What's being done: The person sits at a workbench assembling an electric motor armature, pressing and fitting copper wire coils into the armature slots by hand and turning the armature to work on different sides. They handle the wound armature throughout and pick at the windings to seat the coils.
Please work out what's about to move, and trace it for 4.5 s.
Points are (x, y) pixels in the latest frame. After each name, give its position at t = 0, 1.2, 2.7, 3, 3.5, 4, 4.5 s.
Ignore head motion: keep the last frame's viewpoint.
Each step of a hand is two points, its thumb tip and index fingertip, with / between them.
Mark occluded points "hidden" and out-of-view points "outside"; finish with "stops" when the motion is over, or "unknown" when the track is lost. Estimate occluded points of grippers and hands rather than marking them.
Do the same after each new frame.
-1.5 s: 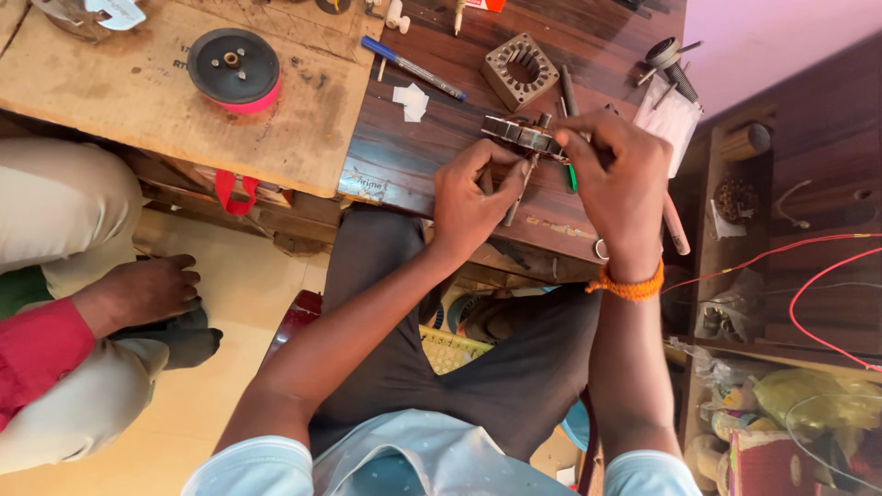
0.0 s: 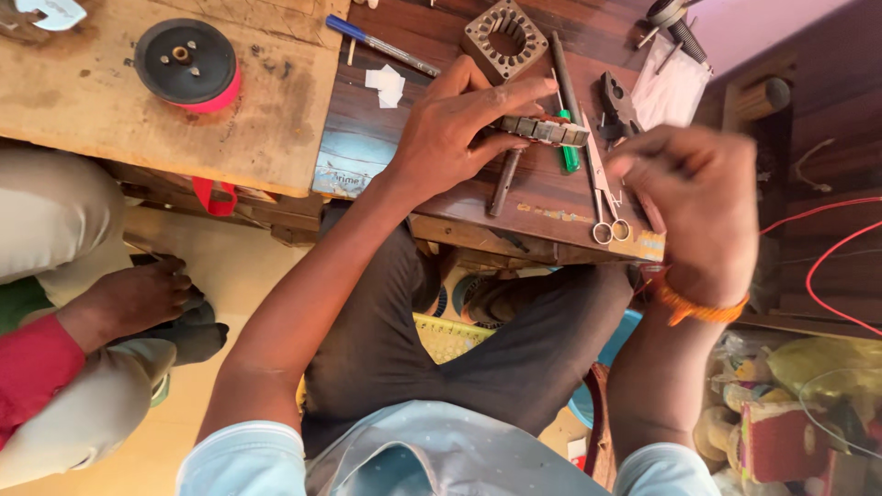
round motor armature with copper windings and shaft: (540, 131) (539, 131) (535, 81) (530, 78) (531, 82) (530, 84) (518, 133)
steel scissors: (599, 190) (599, 190) (599, 190) (599, 190) (599, 190) (599, 190) (630, 139)
left hand: (524, 148)/(546, 86) (522, 152)/(541, 111) (533, 98)/(535, 4) (532, 91)/(531, 34) (535, 98)/(535, 41) (529, 97)/(529, 39) (507, 153)/(532, 101)
right hand: (611, 169)/(612, 162) (568, 193)/(564, 179) (553, 157)/(546, 121) (549, 161)/(549, 134) (548, 175)/(552, 157) (535, 179)/(535, 164) (589, 206)/(609, 179)

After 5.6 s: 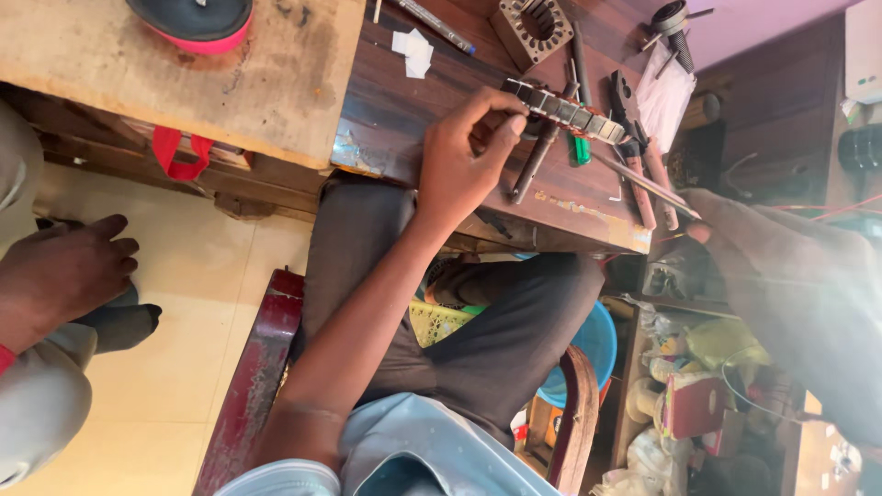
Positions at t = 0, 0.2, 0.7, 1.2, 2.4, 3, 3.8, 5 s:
round motor armature with copper windings and shaft: (562, 112) (561, 111) (562, 111) (563, 119) (574, 125) (579, 126) (569, 121) (567, 125)
steel scissors: (645, 183) (662, 170) (645, 165) (635, 131) (624, 140) (623, 142) (591, 167) (594, 157)
left hand: (518, 119)/(517, 110) (524, 128)/(522, 122) (524, 130)/(523, 111) (562, 140)/(585, 96) (559, 135)/(589, 95) (552, 133)/(584, 97) (520, 130)/(547, 53) (518, 144)/(527, 44)
right hand: (715, 228)/(710, 189) (712, 220)/(699, 185) (702, 199)/(680, 167) (699, 155)/(685, 137) (742, 162)/(661, 131) (719, 161)/(655, 133) (625, 137)/(627, 122) (594, 96)/(582, 101)

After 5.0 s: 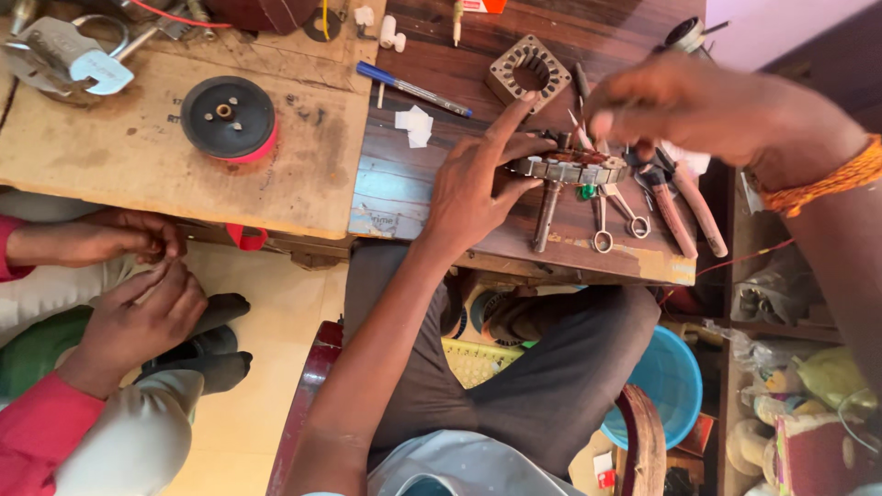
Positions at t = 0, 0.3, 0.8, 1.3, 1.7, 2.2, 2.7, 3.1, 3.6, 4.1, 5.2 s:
round motor armature with copper windings and shaft: (566, 168) (564, 168) (584, 169) stops
small bundle of copper wire: (593, 127) (611, 105) (616, 171) (653, 156) (749, 153) (652, 168) (644, 185) (630, 173) (646, 230) (618, 213) (643, 241)
left hand: (536, 185)/(522, 97) (539, 196)/(529, 105) (603, 199)/(617, 147) (644, 172)/(649, 150) (734, 158)/(728, 130) (636, 170)/(635, 153) (634, 187)/(632, 179) (610, 185)/(617, 171) (646, 247)/(650, 229) (613, 220)/(616, 212) (623, 242)/(626, 235)
right hand: (600, 133)/(594, 137) (634, 107)/(624, 102) (625, 183)/(623, 167) (648, 170)/(663, 150) (774, 189)/(725, 123) (739, 234)/(668, 185) (663, 250)/(657, 228) (701, 224)/(695, 228) (675, 246)/(673, 240) (691, 190)/(672, 179) (681, 248)/(650, 241)

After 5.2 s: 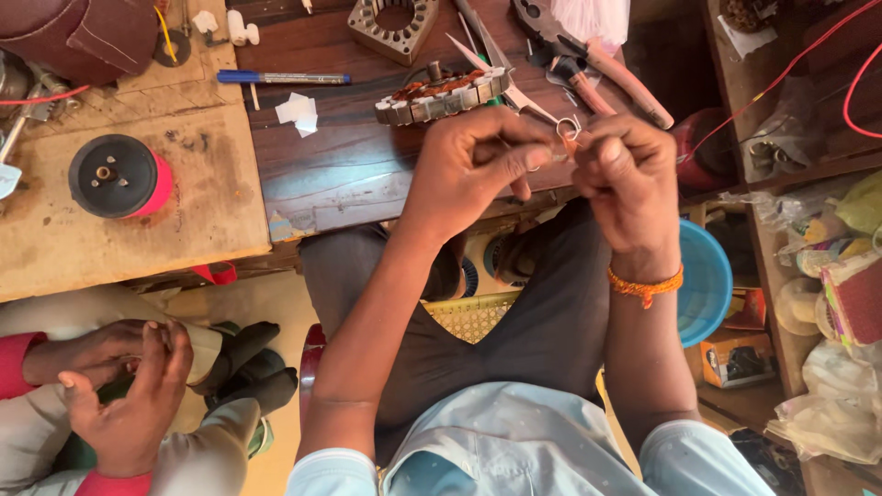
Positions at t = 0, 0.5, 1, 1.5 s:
small bundle of copper wire: (568, 145) (567, 159) (533, 127) (571, 159)
left hand: (542, 155)/(547, 145) (544, 170)/(541, 168) (502, 137)/(500, 132) (554, 163)/(557, 157)
right hand: (607, 138)/(582, 141) (581, 125)/(571, 136) (724, 377)/(721, 404) (613, 195)/(623, 160)

